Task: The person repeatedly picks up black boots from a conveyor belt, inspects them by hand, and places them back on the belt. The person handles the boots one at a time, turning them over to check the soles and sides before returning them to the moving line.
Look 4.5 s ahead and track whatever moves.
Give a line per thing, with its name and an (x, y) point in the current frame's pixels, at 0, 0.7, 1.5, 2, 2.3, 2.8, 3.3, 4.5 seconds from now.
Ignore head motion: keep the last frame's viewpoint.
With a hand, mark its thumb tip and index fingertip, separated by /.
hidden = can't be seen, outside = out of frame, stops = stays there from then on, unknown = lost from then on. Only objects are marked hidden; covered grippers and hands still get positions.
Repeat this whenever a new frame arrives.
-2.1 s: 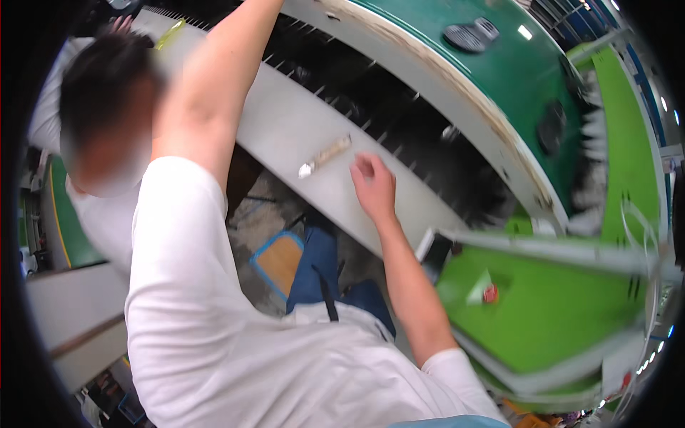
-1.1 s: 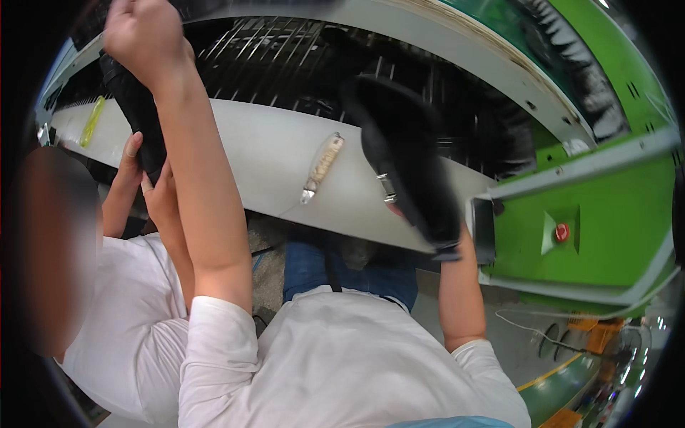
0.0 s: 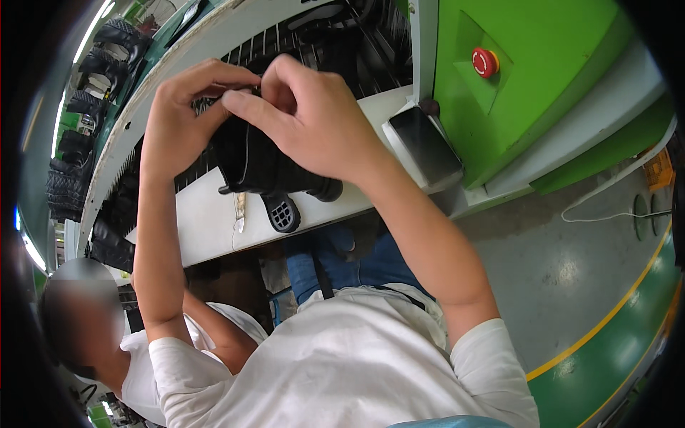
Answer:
tall black buckled boot: (262, 155) (252, 155) (387, 199) (330, 222) (305, 227) (307, 232) (306, 235) (309, 259)
black rubber boot sole: (280, 210) (280, 210) (286, 191) (266, 183) (254, 171) (256, 170) stops
left hand: (238, 103)/(250, 79) (242, 106)/(241, 93) (281, 163)/(263, 151) (261, 133)/(267, 116) (268, 168)/(263, 131) (278, 172)/(261, 137) (277, 170)/(262, 139) (263, 183)/(255, 156)
right hand: (235, 100)/(271, 103) (344, 149)/(347, 144) (393, 135)/(338, 167) (331, 176)/(311, 183) (328, 194)/(307, 202) (325, 200)/(313, 199) (326, 200)/(313, 199) (333, 218)/(327, 194)

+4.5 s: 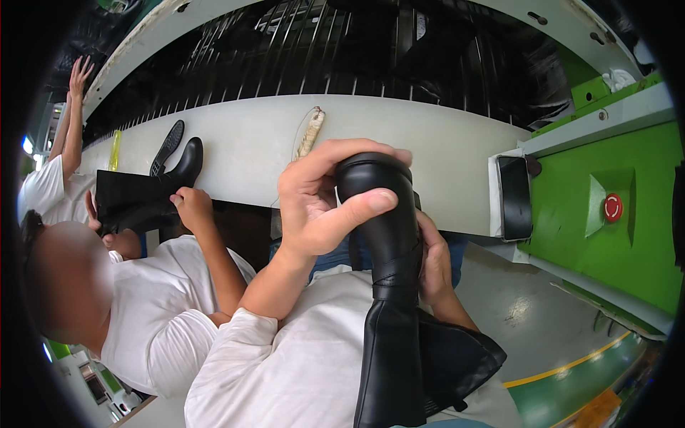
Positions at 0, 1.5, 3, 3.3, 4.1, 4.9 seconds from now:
tall black buckled boot: (394, 289) (427, 292) (396, 160) (402, 156) (396, 160) (404, 159)
black rubber boot sole: (369, 158) (416, 197) (401, 235) (402, 231) (465, 163) (449, 171)
left hand: (386, 196)/(382, 151) (380, 236)/(387, 193) (388, 240)/(376, 212) (384, 238)/(375, 213) (404, 181)/(389, 127) (418, 194)/(405, 137)
right hand: (421, 246)/(409, 203) (440, 244)/(439, 206) (404, 237)/(408, 225) (402, 237)/(406, 189) (506, 152)/(495, 115) (470, 151)/(448, 137)

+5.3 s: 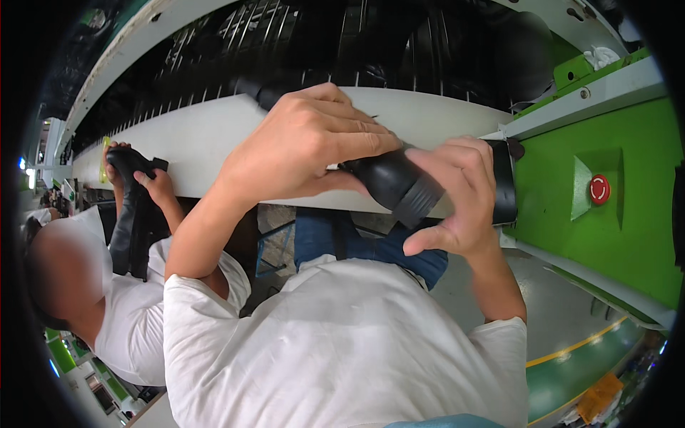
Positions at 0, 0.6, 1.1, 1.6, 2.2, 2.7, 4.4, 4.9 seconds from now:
tall black buckled boot: (369, 169) (337, 142) (343, 135) (380, 143) (381, 140) (387, 145) (123, 9) (120, 9)
black rubber boot sole: (420, 201) (366, 194) (373, 198) (363, 212) (364, 212) (368, 230) (136, 12) hidden
left hand: (361, 182)/(389, 140) (353, 206)/(346, 154) (360, 203)/(351, 164) (359, 214)/(330, 165) (366, 215)/(353, 192) (355, 218)/(346, 195) unknown
right hand: (398, 215)/(429, 155) (386, 195)/(385, 180) (394, 208)/(405, 129) (379, 211)/(377, 172) (379, 211)/(392, 187) (383, 175)/(412, 131) (336, 16)/outside (331, 2)/outside

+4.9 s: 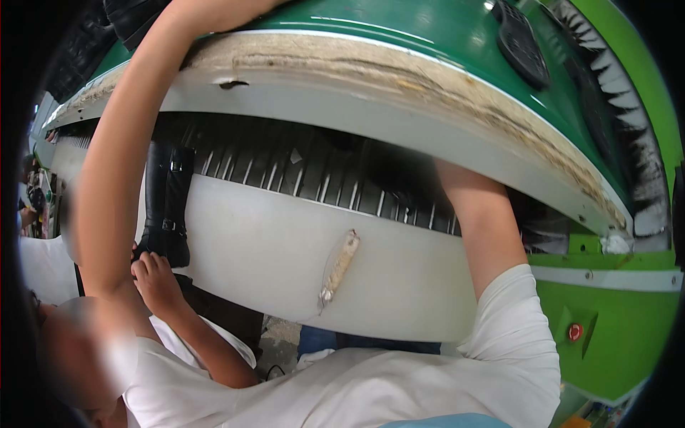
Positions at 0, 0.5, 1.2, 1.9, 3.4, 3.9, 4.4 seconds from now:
tall black buckled boot: hidden (414, 232) (463, 355) (431, 367) (436, 381) (426, 396) (440, 388)
black rubber boot sole: hidden hidden (405, 247) (418, 238) (417, 259) (395, 268) (419, 292)
right hand: (379, 94)/(386, 91) (466, 226)/(447, 229) (477, 319)/(441, 308) (457, 343)/(422, 316) (451, 349)/(421, 318) (443, 367)/(425, 325) (445, 347)/(463, 339)

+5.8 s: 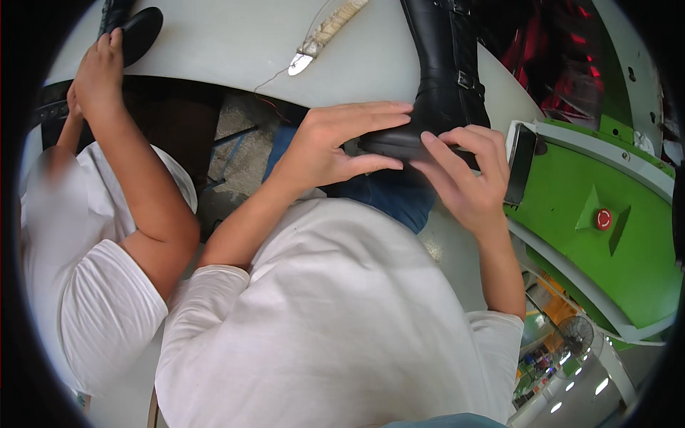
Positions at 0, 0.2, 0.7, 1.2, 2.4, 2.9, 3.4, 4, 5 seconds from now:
tall black buckled boot: (447, 80) (447, 78) (447, 72) (510, 84) (491, 57) (491, 63) outside (486, 121) (451, 85)
black rubber boot sole: (412, 156) (415, 152) (424, 152) (482, 166) (531, 103) (542, 101) (562, 133) (530, 172) (447, 140)
left hand: (395, 166)/(404, 118) (402, 166)/(412, 122) (400, 164)/(401, 127) (445, 168)/(474, 115) (493, 102)/(496, 34) (500, 107)/(504, 42) (497, 143)/(523, 81) (463, 147)/(518, 103) (431, 147)/(452, 105)
right hand: (420, 165)/(431, 140) (418, 160)/(430, 151) (431, 148)/(452, 94) (524, 115)/(541, 88) (549, 89)/(527, 67) (550, 96)/(527, 70) (556, 133)/(556, 101) (457, 201)/(543, 114) (456, 149)/(475, 149)

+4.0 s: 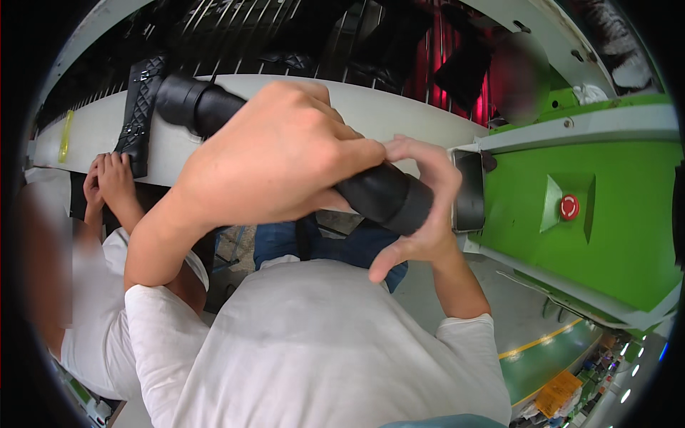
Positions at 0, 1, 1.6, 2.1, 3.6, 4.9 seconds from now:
tall black buckled boot: (348, 182) (357, 150) (358, 143) (351, 137) (359, 138) (77, 171)
black rubber boot sole: (412, 208) (368, 199) (374, 205) (413, 207) (343, 207) (253, 125)
left hand: (332, 210)/(370, 153) (358, 209)/(359, 169) (355, 218)/(360, 171) (403, 217)/(408, 173) (345, 216)/(335, 186) (214, 166)/(139, 77)
right hand: (356, 252)/(410, 148) (384, 203)/(395, 199) (405, 215)/(416, 189) (418, 215)/(431, 200) (358, 205)/(362, 189) (279, 254)/(285, 137)

